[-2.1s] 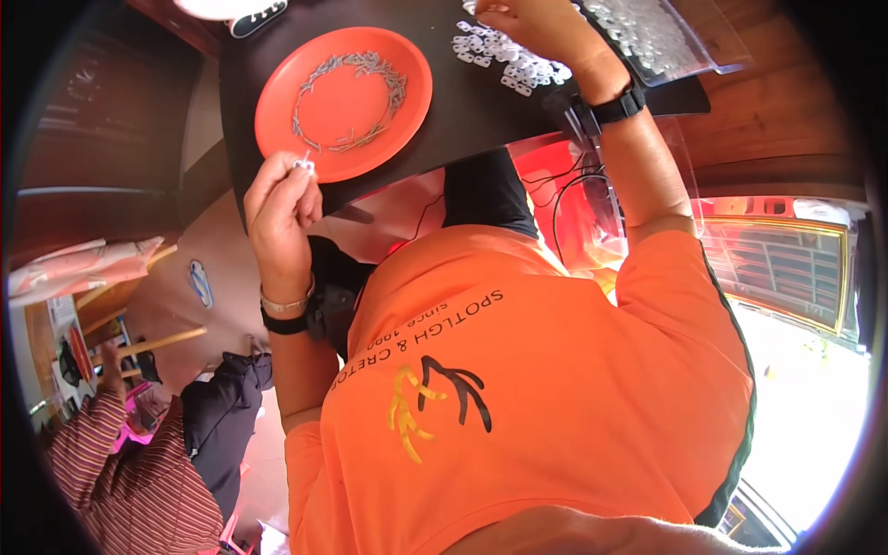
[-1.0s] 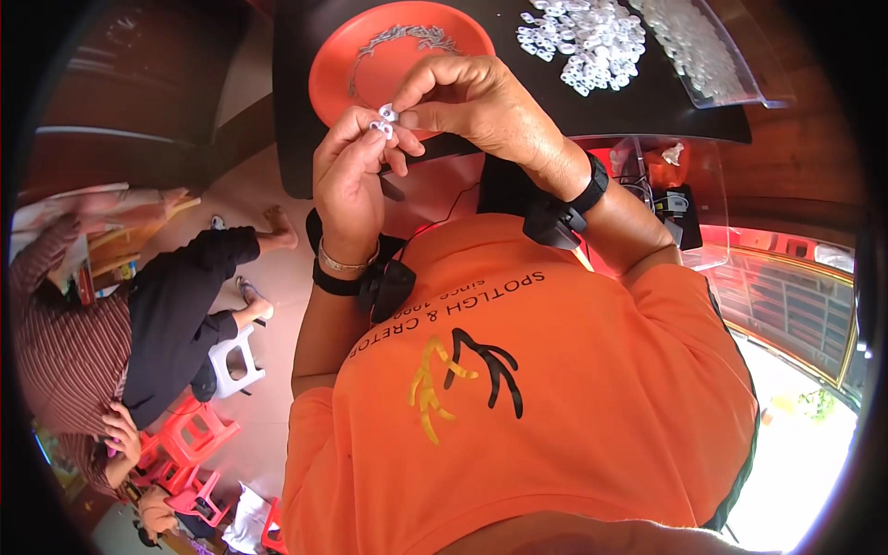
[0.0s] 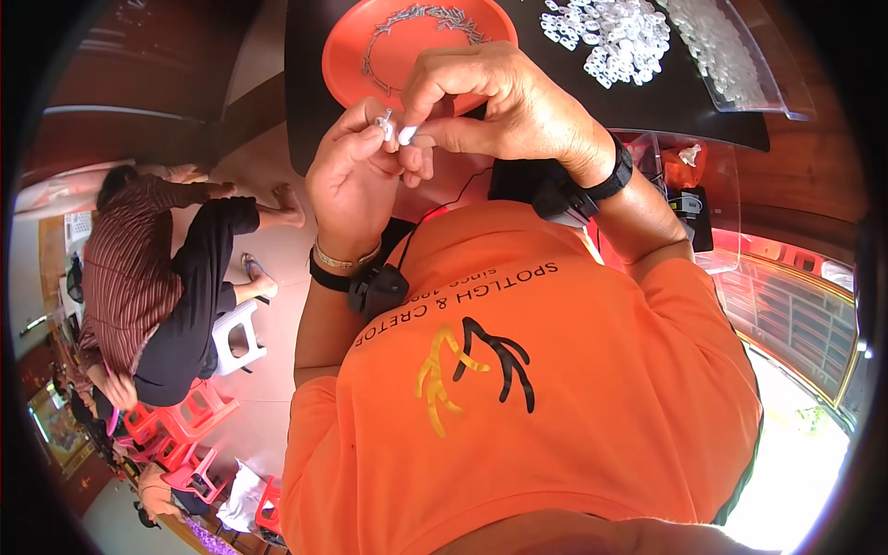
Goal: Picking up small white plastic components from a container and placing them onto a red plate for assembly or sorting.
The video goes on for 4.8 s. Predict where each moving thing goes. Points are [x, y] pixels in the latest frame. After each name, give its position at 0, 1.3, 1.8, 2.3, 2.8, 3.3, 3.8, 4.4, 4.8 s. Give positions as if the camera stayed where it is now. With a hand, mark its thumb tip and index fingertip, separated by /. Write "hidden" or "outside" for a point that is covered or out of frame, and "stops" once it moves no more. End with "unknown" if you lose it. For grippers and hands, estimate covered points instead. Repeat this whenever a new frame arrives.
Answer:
white plastic piece: [408, 133] [393, 96] [387, 104] [379, 114] [382, 107] [383, 104] [387, 113] [382, 132] [387, 137]
left hand: [364, 125]/[385, 141] [387, 122]/[395, 138] [377, 128]/[389, 145] [374, 133]/[385, 147] [383, 123]/[392, 137] [379, 116]/[396, 123] [369, 111]/[395, 118] [360, 127]/[375, 157] [366, 129]/[377, 164]
right hand: [423, 139]/[417, 132] [404, 96]/[402, 92] [397, 103]/[396, 99] [390, 111]/[387, 107] [396, 103]/[388, 100] [400, 127]/[388, 109] [397, 141]/[382, 108] [386, 153]/[381, 131] [390, 159]/[389, 134]

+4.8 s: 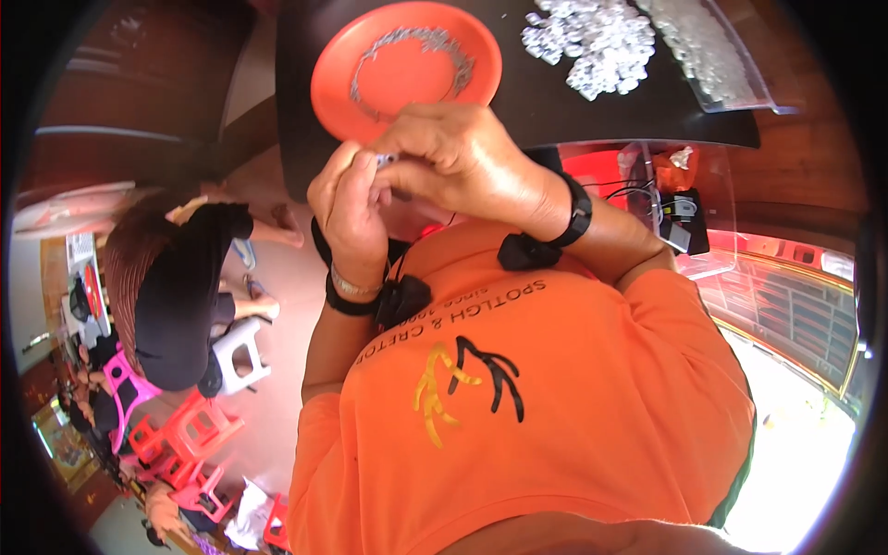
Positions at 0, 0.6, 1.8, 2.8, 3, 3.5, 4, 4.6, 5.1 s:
white plastic piece with metal pin: [382, 162] [733, 15] hidden hidden hidden hidden hidden hidden hidden
white plastic piece: [382, 160] [733, 14] hidden hidden hidden hidden hidden hidden hidden
white plastic piece: hidden hidden hidden [357, 155] [368, 171] [353, 170] [343, 146] [335, 140] [370, 121]
left hand: [361, 153]/[373, 185] [615, 497]/[695, 527] [305, 193]/[324, 169] [351, 159]/[368, 168] [362, 172]/[368, 178] [352, 174]/[357, 176] [340, 149]/[347, 158] [332, 143]/[343, 150] [367, 123]/[376, 133]

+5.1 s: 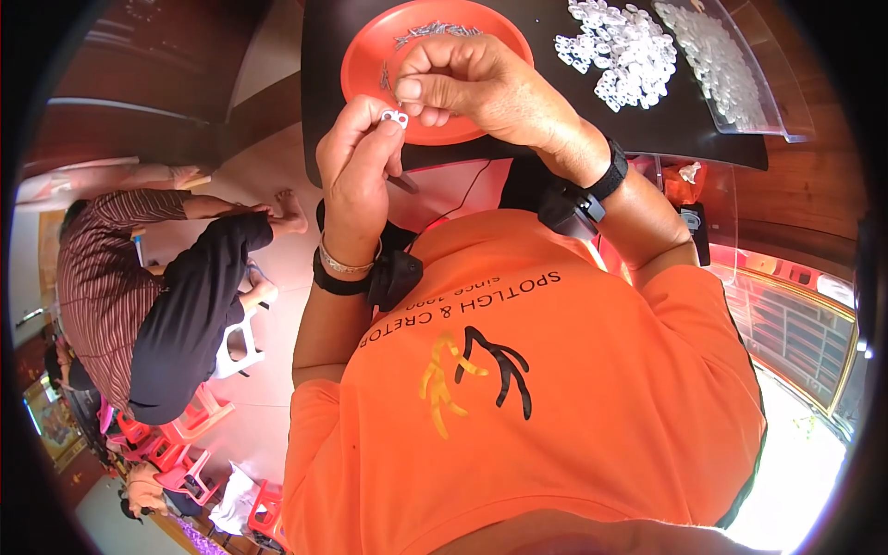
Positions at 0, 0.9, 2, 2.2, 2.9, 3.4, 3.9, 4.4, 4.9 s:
white plastic piece: [394, 118] [390, 112] [415, 129] [423, 124] [404, 129] [410, 137] [406, 129] [404, 122] [415, 126]
small metal pin: [400, 107] [391, 101] [417, 117] [425, 112] [401, 117] [412, 122] [402, 115] [406, 111] [417, 115]
white plastic piece: hidden hidden [598, 14] [579, 12] [422, 129] [424, 130] [414, 114] [423, 95] [419, 102]
left hand: [391, 120]/[399, 131] [386, 115]/[390, 129] [404, 125]/[411, 141] [412, 125]/[426, 133] [384, 129]/[405, 144] [395, 138]/[412, 149] [386, 133]/[407, 144] [396, 125]/[406, 141] [409, 128]/[413, 145]
right hand: [403, 89]/[400, 99] [498, 36]/[490, 31] [597, 17]/[592, 10] [571, 9]/[557, 4] [440, 136]/[420, 125] [431, 134]/[421, 120] [419, 113]/[397, 98] [438, 98]/[423, 89] [432, 99]/[422, 96]

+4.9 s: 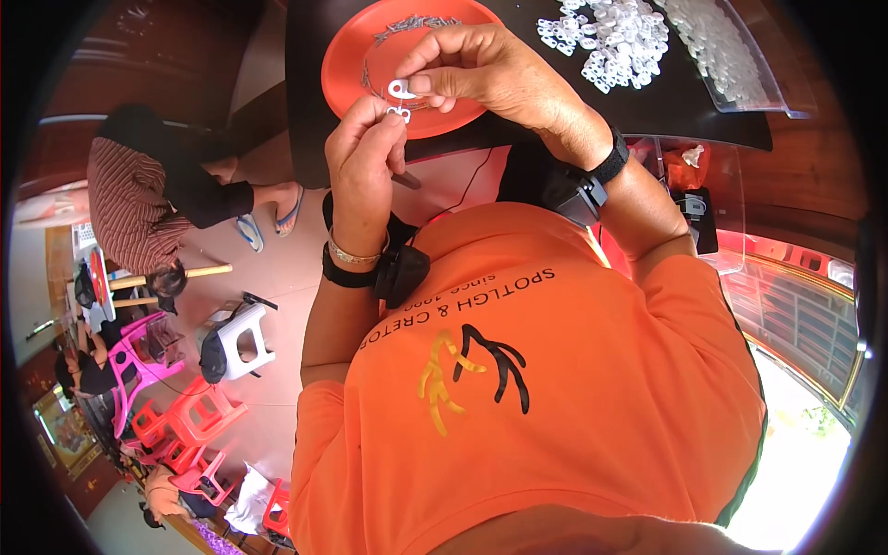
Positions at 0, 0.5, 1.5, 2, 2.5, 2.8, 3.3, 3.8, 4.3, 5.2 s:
white plastic piece: [400, 114] [400, 109] [404, 115] [421, 107] hidden hidden hidden hidden hidden hidden
white plastic piece: [401, 89] [399, 101] [404, 109] [420, 104] hidden hidden hidden hidden hidden hidden
white plastic piece: hidden hidden hidden hidden hidden hidden [550, 10] [415, 122] [395, 126] [336, 140]
left hand: [393, 116]/[399, 133] [396, 114]/[402, 133] [378, 105]/[396, 127] [394, 103]/[401, 137] [370, 109]/[393, 117] [390, 119]/[410, 133] [408, 112]/[427, 123] [413, 125]/[433, 139] [385, 125]/[402, 139] [327, 143]/[349, 149]
right hand: [413, 85]/[404, 83] [412, 111]/[402, 100] [402, 141]/[397, 106] [422, 127]/[418, 103] unknown

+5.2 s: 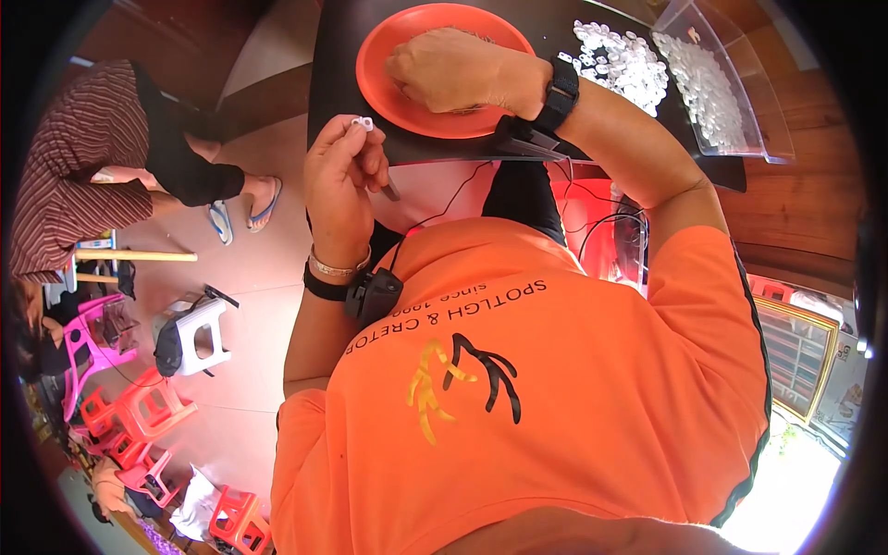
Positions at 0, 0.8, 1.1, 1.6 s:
white plastic piece: [364, 123] [429, 106] [439, 112] [440, 118]
left hand: [354, 124]/[374, 135] [425, 105]/[436, 124] [437, 113]/[441, 131] [432, 113]/[438, 125]
right hand: [422, 85]/[423, 81] [448, 74]/[441, 86] [439, 97]/[445, 110] [440, 103]/[457, 108]

